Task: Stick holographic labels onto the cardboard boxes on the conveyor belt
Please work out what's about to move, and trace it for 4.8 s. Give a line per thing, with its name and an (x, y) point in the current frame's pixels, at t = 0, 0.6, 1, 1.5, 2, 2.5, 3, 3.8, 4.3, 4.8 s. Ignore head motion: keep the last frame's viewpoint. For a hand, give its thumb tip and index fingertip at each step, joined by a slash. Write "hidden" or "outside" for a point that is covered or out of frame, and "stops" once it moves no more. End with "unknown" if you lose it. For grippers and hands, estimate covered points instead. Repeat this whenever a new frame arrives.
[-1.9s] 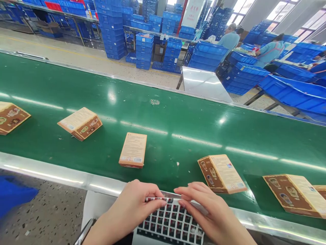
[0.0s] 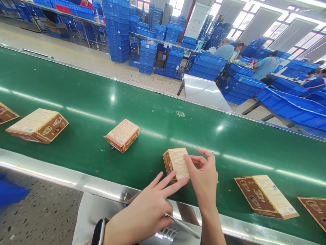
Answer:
sheet of holographic labels: (171, 233) (163, 221) (160, 220) (160, 211) (156, 226) (165, 235) (171, 238) (166, 218) (161, 228) (156, 224)
brown and cream cardboard box: (177, 165) (270, 200) stops
brown and cream cardboard box: (122, 135) (122, 135) (122, 135) (122, 135) (159, 164) (168, 168) (177, 171) (218, 186) stops
brown and cream cardboard box: (38, 126) (38, 126) (38, 126) (38, 126) (38, 126) (38, 126) (38, 126) (38, 126) (38, 126) (157, 159)
left hand: (170, 219)/(169, 227) (157, 201)/(156, 206) (158, 198)/(153, 213) (152, 192)/(150, 203) (158, 226)/(155, 224) (163, 225)/(157, 227) (175, 232)/(168, 230) (157, 195)/(156, 209) (153, 209)/(150, 219) (147, 204)/(149, 212)
right hand: (186, 153)/(193, 153) (172, 198)/(164, 190) (172, 193)/(166, 196) (170, 181)/(168, 187) (160, 160)/(159, 139) (178, 159)/(176, 161) (187, 159)/(194, 158) (174, 194)/(168, 192) (174, 161)/(172, 154) (168, 149)/(166, 153)

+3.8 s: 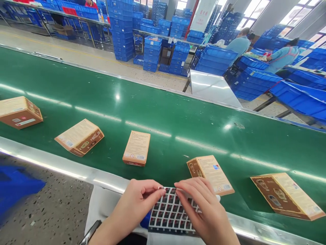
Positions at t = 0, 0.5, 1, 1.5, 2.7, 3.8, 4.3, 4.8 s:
sheet of holographic labels: (173, 212) (169, 222) (163, 218) (170, 221) (167, 215) (163, 223) (171, 231) (164, 224)
brown and cream cardboard box: (137, 148) (137, 148) (163, 155) (171, 158) (286, 196) stops
brown and cream cardboard box: (79, 137) (79, 137) (79, 137) (79, 137) (79, 137) (168, 161) (180, 164) (238, 187)
left hand: (164, 190)/(164, 204) (160, 203)/(157, 213) (154, 199)/(156, 206) (165, 204)/(167, 212) (163, 188)/(166, 195) (159, 204)/(163, 212) (168, 210)/(173, 222) (165, 194)/(163, 209)
right hand: (181, 190)/(175, 188) (181, 157)/(179, 151) (174, 145)/(172, 149) (181, 150)/(181, 155) (172, 187)/(166, 191) (178, 150)/(176, 156) (190, 152)/(196, 152) (168, 191)/(163, 189)

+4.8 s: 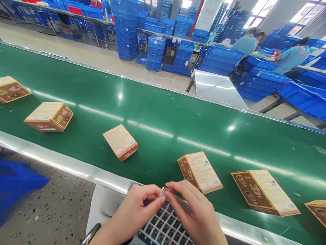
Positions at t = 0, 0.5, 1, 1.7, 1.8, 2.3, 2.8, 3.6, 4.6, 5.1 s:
sheet of holographic labels: (166, 226) (163, 213) (149, 213) (154, 217) (157, 217) (163, 220) (161, 203) (162, 219) (158, 225) (161, 226)
brown and cream cardboard box: (120, 142) (120, 142) (147, 150) (159, 155) (161, 156) (172, 159) (269, 193) stops
left hand: (167, 196)/(165, 210) (163, 190)/(165, 197) (148, 183)/(150, 192) (158, 188)/(158, 196) (161, 189)/(161, 198) (171, 195)/(171, 204) (148, 169)/(148, 174) (151, 191)/(140, 207) (149, 201)/(138, 223) (153, 200)/(148, 215)
right hand: (170, 193)/(165, 191) (169, 190)/(163, 194) (155, 137)/(155, 140) (170, 145)/(169, 146) (173, 146)/(171, 147) (184, 145)/(192, 143) (180, 194)/(184, 174) (175, 205)/(174, 194) (175, 209)/(175, 221) (168, 203)/(168, 210)

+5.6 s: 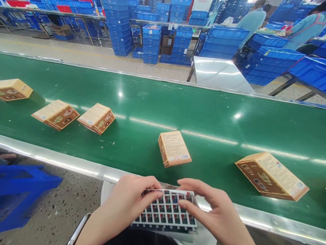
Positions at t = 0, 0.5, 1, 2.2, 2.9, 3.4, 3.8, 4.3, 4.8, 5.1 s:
sheet of holographic labels: (166, 210) (165, 215) (167, 212) (204, 217) (179, 200) (175, 208) (173, 210) (180, 212) (191, 216) (191, 215)
brown and cream cardboard box: (174, 148) (174, 148) (174, 148) (226, 160) (287, 178) stops
brown and cream cardboard box: (96, 118) (96, 118) (96, 118) (96, 118) (96, 118) (96, 118) (173, 148) (183, 151) (193, 153) (252, 165)
left hand: (158, 192)/(158, 201) (161, 195)/(159, 207) (162, 189)/(159, 202) (218, 205)/(215, 211) (177, 181)/(179, 190) (169, 198)/(170, 203) (167, 203)/(168, 208) (173, 203)/(171, 211) (186, 205)/(184, 213) (183, 204)/(185, 209)
right hand: (178, 199)/(175, 188) (194, 194)/(193, 202) (204, 195)/(193, 195) (231, 149)/(231, 153) (211, 182)/(202, 179) (195, 144)/(193, 136) (174, 147)/(173, 123) (194, 144)/(192, 143) (204, 145)/(207, 146) (229, 151)/(227, 149)

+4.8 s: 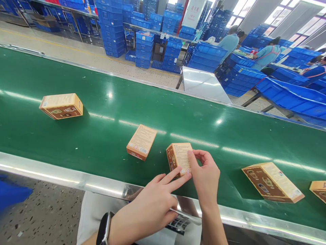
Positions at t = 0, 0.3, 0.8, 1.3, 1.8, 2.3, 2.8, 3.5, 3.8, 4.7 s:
sheet of holographic labels: (177, 222) (178, 220) (161, 208) (166, 221) (165, 212) (174, 216) (180, 217) (155, 207) (148, 203) (161, 217)
brown and cream cardboard box: (180, 159) (281, 193) stops
brown and cream cardboard box: (142, 142) (142, 142) (142, 142) (142, 142) (173, 158) (183, 161) (193, 162) (221, 175) stops
brown and cream cardboard box: (62, 106) (62, 106) (62, 106) (62, 106) (62, 106) (62, 106) (62, 106) (62, 106) (62, 106) (144, 168)
left hand: (173, 210)/(171, 219) (170, 210)/(171, 215) (157, 192)/(159, 200) (160, 209)/(160, 216) (165, 199)/(165, 206) (178, 201)/(177, 208) (188, 206)/(187, 211) (157, 187)/(158, 193) (147, 187)/(150, 189) (149, 210)/(155, 217)
right hand: (190, 150)/(193, 151) (211, 156)/(210, 154) (180, 192)/(171, 191) (188, 151)/(194, 141) (190, 151)/(187, 149) (189, 148)/(187, 152) (201, 147)/(210, 148) (173, 181)/(166, 184) (168, 187)/(165, 196) (174, 179)/(166, 140)

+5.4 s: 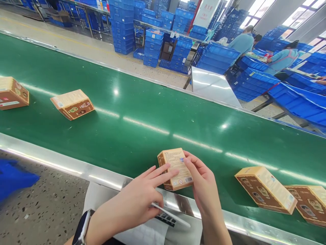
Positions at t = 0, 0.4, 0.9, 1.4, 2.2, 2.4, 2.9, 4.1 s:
sheet of holographic labels: (166, 216) (172, 222) (166, 208) (160, 219) (162, 214) (160, 212) (146, 218) (156, 210)
brown and cream cardboard box: (175, 168) (183, 171) (241, 193) stops
brown and cream cardboard box: (73, 104) (73, 104) (73, 104) (73, 104) (73, 104) (73, 104) (73, 104) (165, 157)
left hand: (157, 209)/(159, 216) (164, 209)/(167, 219) (160, 197)/(161, 203) (155, 200)/(148, 210) (159, 195)/(149, 207) (158, 196)/(151, 207) (155, 230)/(156, 235) (151, 203)/(151, 211)
right hand: (185, 157)/(182, 162) (192, 158)/(194, 164) (189, 195)/(187, 186) (176, 205)/(172, 191) (178, 190)/(172, 189) (176, 193)/(173, 197) (132, 142)/(155, 107) (178, 149)/(174, 153)

